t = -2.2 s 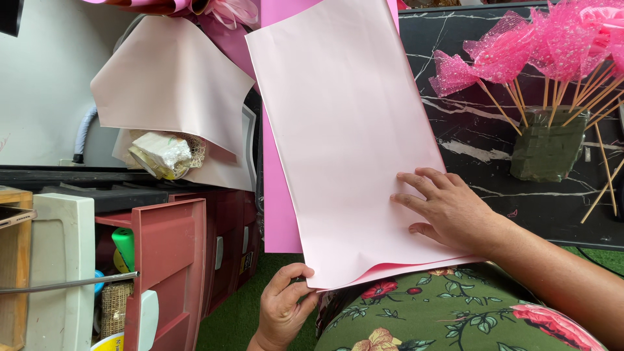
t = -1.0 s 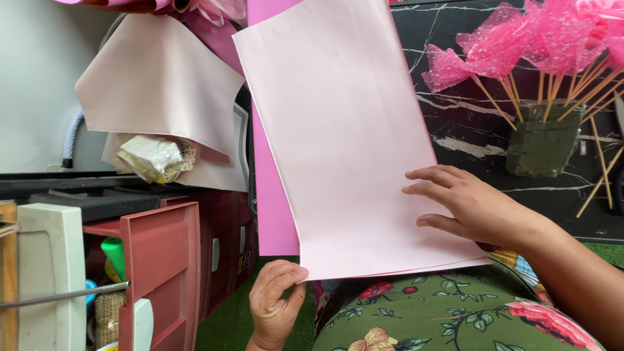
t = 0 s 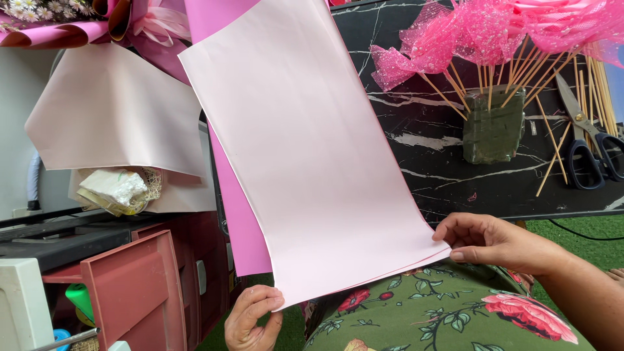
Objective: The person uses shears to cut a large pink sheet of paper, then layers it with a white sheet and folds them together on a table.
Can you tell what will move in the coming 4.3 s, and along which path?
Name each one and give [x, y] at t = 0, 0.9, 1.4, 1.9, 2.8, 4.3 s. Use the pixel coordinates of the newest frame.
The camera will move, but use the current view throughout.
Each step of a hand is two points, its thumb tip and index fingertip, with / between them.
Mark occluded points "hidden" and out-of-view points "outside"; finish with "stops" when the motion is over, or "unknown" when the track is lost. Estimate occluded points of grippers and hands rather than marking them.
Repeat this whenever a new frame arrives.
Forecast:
two-tone pale and bright pink wrapping paper: [304, 146] [303, 146] [301, 147] [300, 147] [302, 149] [316, 168]
right hand: [451, 256]/[436, 244] [449, 255]/[435, 246] [447, 251]/[435, 245] [446, 248]/[437, 245] [454, 260]/[445, 254] [407, 187]/[396, 174]

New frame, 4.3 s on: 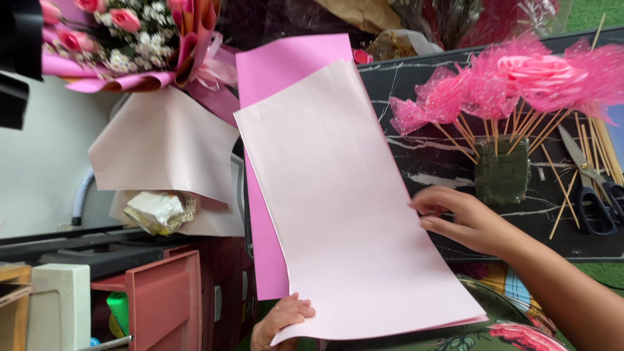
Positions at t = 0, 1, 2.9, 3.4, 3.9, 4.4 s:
left hand: [298, 335]/[302, 318] [309, 335]/[314, 325] [291, 320]/[295, 321] [259, 255]/[265, 247] [277, 186]/[275, 181] [278, 173]/[268, 168]
right hand: [422, 221]/[411, 209] [348, 160]/[361, 125] [364, 268]/[344, 248] [370, 261]/[360, 263] [401, 251]/[380, 250] [419, 251]/[392, 251]

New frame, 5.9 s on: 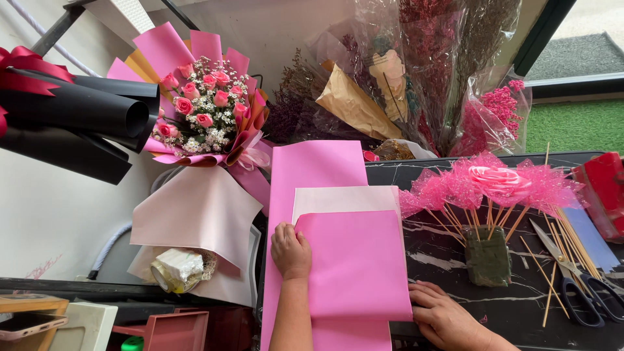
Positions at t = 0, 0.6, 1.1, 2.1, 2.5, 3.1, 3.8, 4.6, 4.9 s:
right hand: [419, 320]/[404, 317] [419, 320]/[402, 315] [418, 320]/[404, 314] [416, 319]/[407, 315] [417, 320]/[406, 314] [418, 319]/[409, 316] [383, 285]/[374, 256] [357, 264]/[359, 231] [380, 263]/[385, 231]

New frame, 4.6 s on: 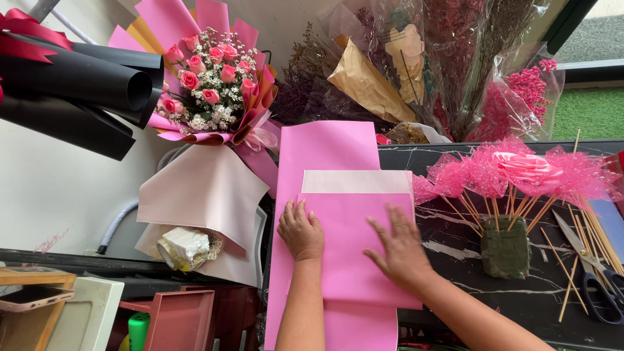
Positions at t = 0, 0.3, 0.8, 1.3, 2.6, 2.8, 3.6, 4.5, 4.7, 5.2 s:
left hand: [311, 216]/[303, 202] [312, 215]/[304, 204] [316, 215]/[306, 203] [316, 214]/[307, 202] [314, 214]/[306, 202] [315, 214]/[306, 202] [315, 214]/[306, 202] [350, 264]/[340, 234] [346, 274]/[341, 246] [312, 260]/[310, 238]
right hand: [365, 251]/[368, 217] [388, 251]/[396, 219] [388, 250]/[392, 221] [337, 273]/[335, 240] [338, 275]/[338, 240] [338, 275]/[337, 240] [338, 275]/[338, 240] [345, 269]/[340, 241] stops

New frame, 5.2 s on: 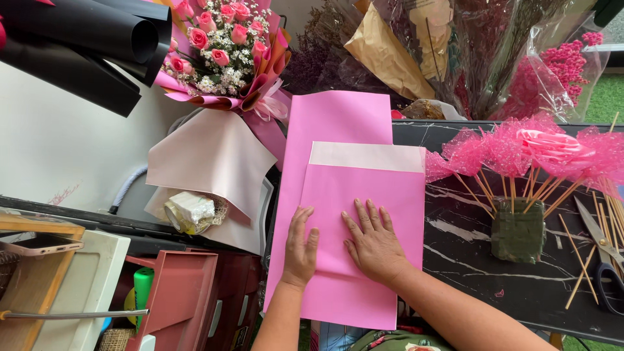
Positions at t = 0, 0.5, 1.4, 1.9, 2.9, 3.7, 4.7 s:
left hand: [314, 230]/[314, 209] [336, 231]/[331, 206] [338, 230]/[330, 205] stops
right hand: [345, 243]/[344, 216] [343, 252]/[335, 232] [345, 297]/[338, 278] [350, 296]/[344, 278] [385, 307]/[377, 283] [384, 311]/[376, 282] outside

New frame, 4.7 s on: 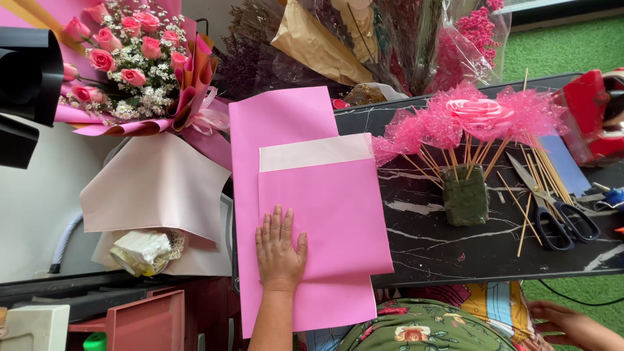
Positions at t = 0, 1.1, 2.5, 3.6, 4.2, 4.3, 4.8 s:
two-tone pale and bright pink wrapping paper: [324, 208] [318, 212] [319, 210] [319, 208] [318, 208] [319, 206] [319, 225]
right hand: [538, 304]/[525, 306] [338, 315]/[310, 281] [339, 312]/[313, 282] [342, 294]/[332, 276] [336, 267]/[325, 264] [334, 267]/[326, 265] [357, 312]/[343, 291]

